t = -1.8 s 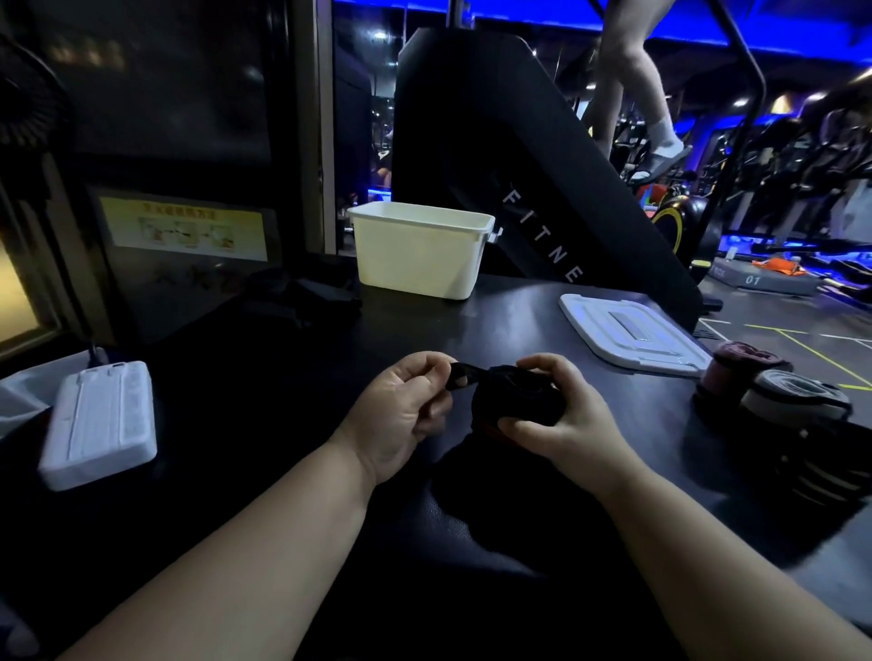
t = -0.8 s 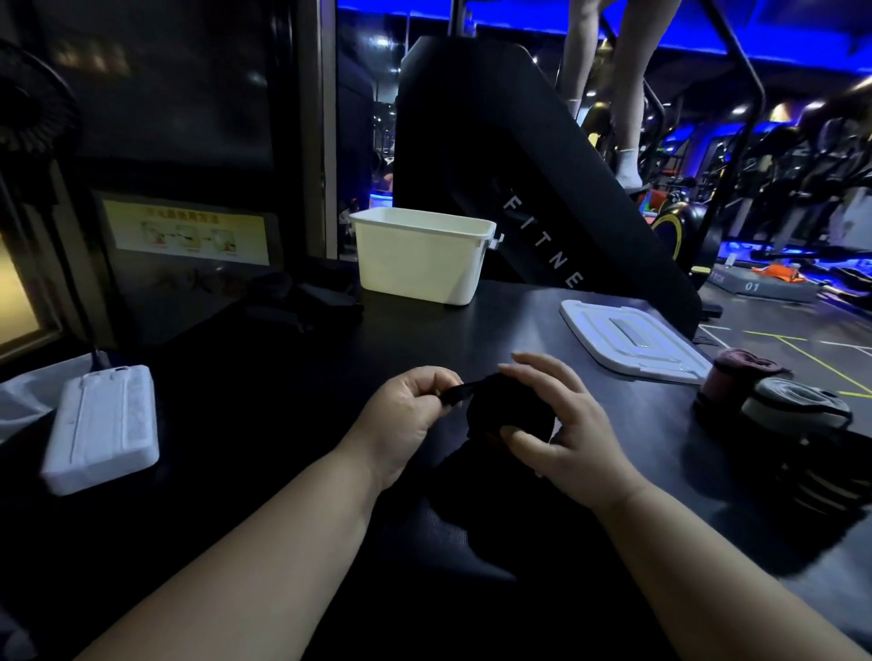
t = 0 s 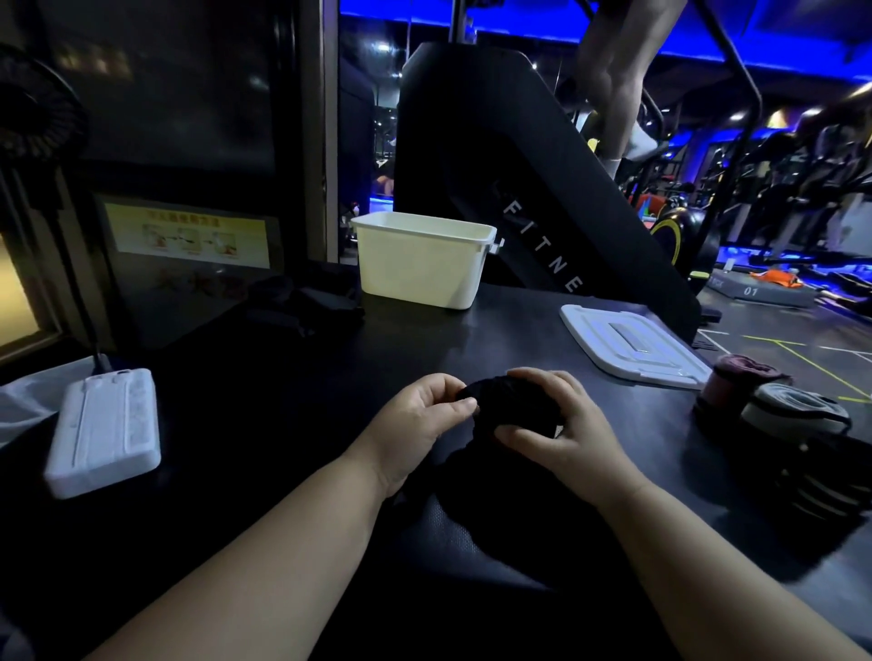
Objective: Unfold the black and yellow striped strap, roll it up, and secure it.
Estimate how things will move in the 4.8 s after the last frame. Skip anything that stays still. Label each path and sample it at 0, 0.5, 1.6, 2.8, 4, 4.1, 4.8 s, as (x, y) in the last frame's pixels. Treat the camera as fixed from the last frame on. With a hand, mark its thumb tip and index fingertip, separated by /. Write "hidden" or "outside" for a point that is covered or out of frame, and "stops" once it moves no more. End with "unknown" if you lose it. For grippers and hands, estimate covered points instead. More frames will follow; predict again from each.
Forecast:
left hand: (474, 402)/(478, 405) (478, 403)/(480, 407) (489, 403)/(492, 413) (491, 415)/(479, 413) (485, 408)/(481, 407) (489, 413)/(488, 406) (490, 406)/(491, 401)
right hand: (500, 434)/(504, 376) (500, 434)/(504, 366) (507, 464)/(490, 403) (488, 437)/(514, 383) (501, 417)/(506, 387) (502, 413)/(507, 388) (522, 408)/(503, 377)

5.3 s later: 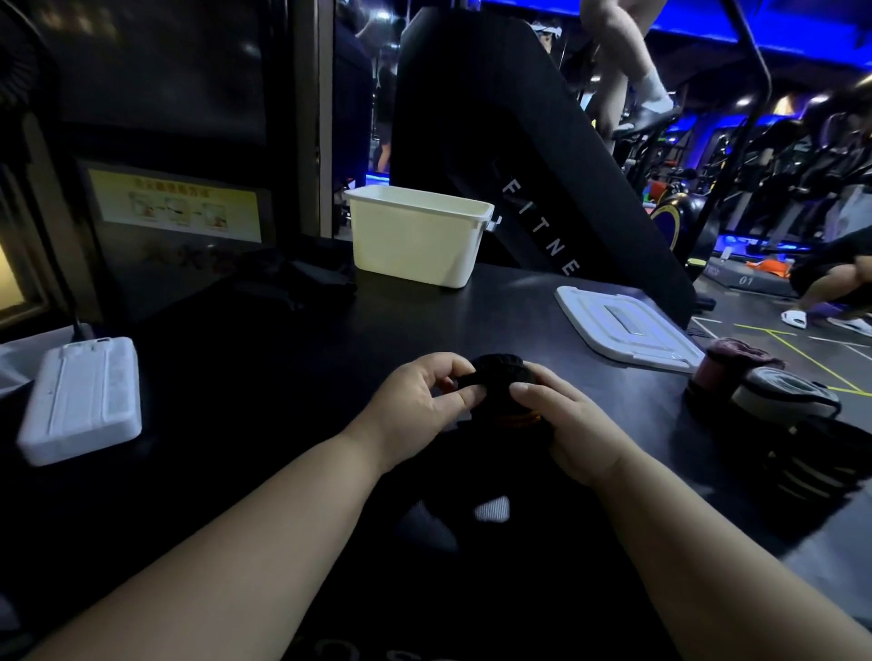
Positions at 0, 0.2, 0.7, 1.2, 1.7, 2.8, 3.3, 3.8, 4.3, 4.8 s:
black and yellow striped strap: (505, 393) (502, 389) (512, 386) (497, 390) (489, 381) (488, 385) (487, 387) (486, 391) (497, 396) (520, 396)
left hand: (484, 387)/(483, 389) (482, 386)/(484, 385) (494, 400)/(495, 395) (475, 370)/(466, 393) (470, 368)/(463, 373) (454, 364)/(430, 320) (477, 396)/(481, 359) (476, 423)/(479, 359) (476, 447)/(487, 360) (497, 433)/(500, 358)
right hand: (504, 391)/(490, 371) (501, 379)/(492, 368) (514, 366)/(500, 368) (516, 369)/(498, 364) (503, 374)/(487, 355) (497, 391)/(493, 360) (485, 424)/(494, 379) (489, 442)/(487, 380) (496, 447)/(495, 375) (518, 438)/(521, 370)

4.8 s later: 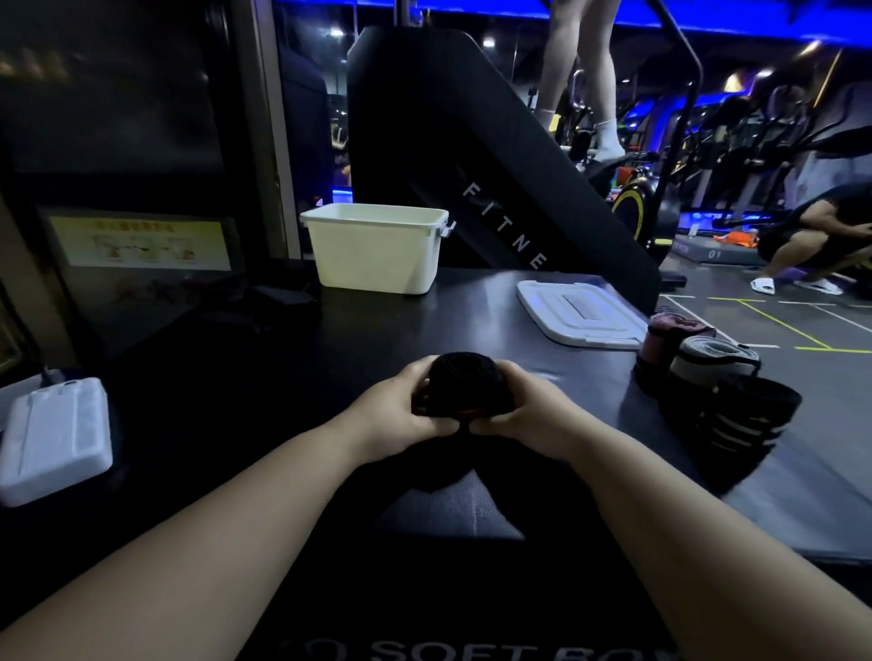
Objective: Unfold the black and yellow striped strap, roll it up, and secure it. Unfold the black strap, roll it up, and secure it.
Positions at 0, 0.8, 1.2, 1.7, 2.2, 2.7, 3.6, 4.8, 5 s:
black and yellow striped strap: (463, 388) (590, 345) (600, 341) stops
black strap: (253, 305) (253, 305) (253, 305) (253, 305) (253, 305) (253, 305) (286, 296) (421, 409) (422, 435)
left hand: (452, 426)/(450, 356) (577, 358)/(570, 327) (589, 348)/(582, 319) (581, 351)/(565, 338) (407, 329)/(393, 329) (253, 297)/(235, 286) (266, 287)/(253, 278) (381, 397)/(376, 408) (377, 402)/(381, 401)
right hand: (474, 428)/(471, 365) (603, 362)/(601, 340) (607, 350)/(606, 337) (606, 364)/(609, 357) (452, 340)/(456, 346) (321, 311)/(326, 309) (313, 305)/(317, 304) (508, 404)/(505, 380) (505, 425)/(515, 391)

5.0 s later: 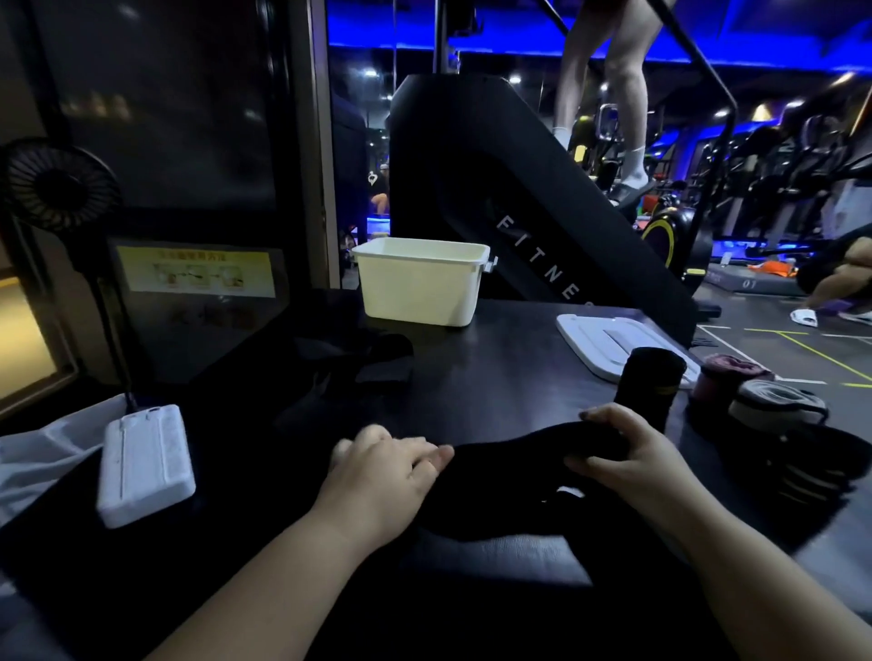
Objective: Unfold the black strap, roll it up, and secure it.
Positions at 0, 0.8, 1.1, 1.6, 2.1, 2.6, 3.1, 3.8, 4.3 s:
black strap: (490, 477) (421, 460) (396, 455) (388, 417) (386, 410) (425, 466) (499, 506) (481, 493) (489, 493)
left hand: (444, 441)/(443, 439) (391, 408)/(390, 410) (382, 428)/(362, 400) (374, 429)/(357, 394) (392, 429)/(365, 401) (396, 455)/(361, 419) (454, 456)/(435, 418) (620, 517)/(601, 468) (634, 515)/(598, 461)
right hand: (567, 469)/(578, 435) (464, 421)/(470, 407) (403, 403)/(414, 410) (387, 367)/(404, 368) (385, 361)/(417, 357) (447, 385)/(479, 415) (594, 490)/(582, 474) (629, 504)/(634, 492) (627, 488)/(635, 492)

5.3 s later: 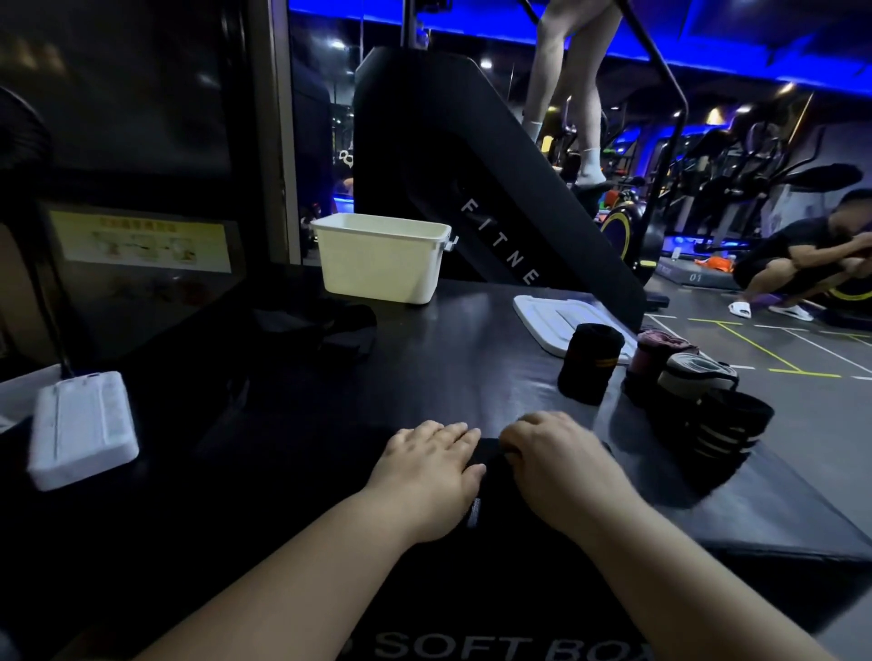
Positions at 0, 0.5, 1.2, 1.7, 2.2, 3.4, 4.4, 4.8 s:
black strap: (470, 461) (459, 472) (381, 468) (329, 466) (454, 459) stops
black strap: (324, 328) (324, 328) (324, 328) (324, 328) (324, 328) (365, 356) (411, 373) (422, 380)
left hand: (481, 456)/(476, 418) (458, 458)/(455, 419) (366, 450)/(368, 413) (314, 449)/(320, 409) (301, 454)/(299, 415) (410, 379)/(396, 376) (402, 357)/(412, 321) (392, 346)/(383, 350)
right hand: (507, 449)/(500, 447) (479, 456)/(478, 430) (407, 471)/(408, 424) (372, 471)/(376, 417) (358, 474)/(373, 422) (420, 357)/(416, 357) (444, 395)/(427, 374) (445, 372)/(445, 355)

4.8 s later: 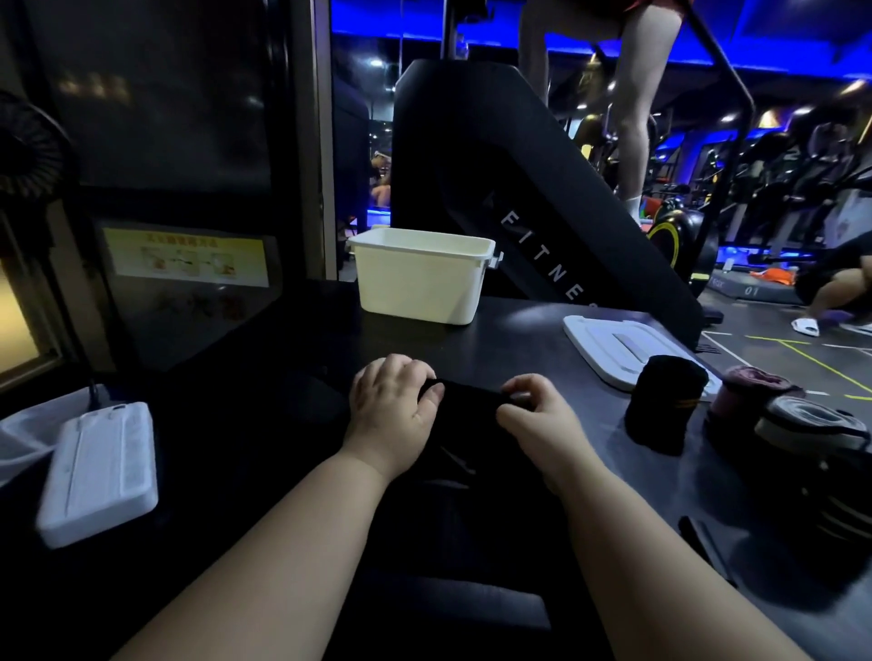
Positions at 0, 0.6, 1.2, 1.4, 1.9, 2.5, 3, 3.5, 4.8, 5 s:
black strap: (466, 416) (487, 428) (533, 462) (543, 462) (560, 468) (559, 476) (534, 468) (466, 449) (438, 445) (434, 443)
left hand: (437, 384)/(426, 385) (460, 391)/(451, 402) (507, 430)/(482, 415) (510, 434)/(490, 417) (524, 444)/(518, 420) (527, 451)/(523, 427) (518, 445)/(525, 428) (433, 415)/(415, 405) (420, 425)/(402, 421) (404, 421)/(392, 415)
right hand: (497, 415)/(498, 394) (530, 399)/(536, 391) (594, 447)/(606, 439) (601, 447)/(612, 440) (629, 454)/(634, 449) (649, 464)/(639, 450) (563, 453)/(553, 449) (496, 440)/(544, 435) (462, 424)/(483, 434) (468, 422)/(483, 422)

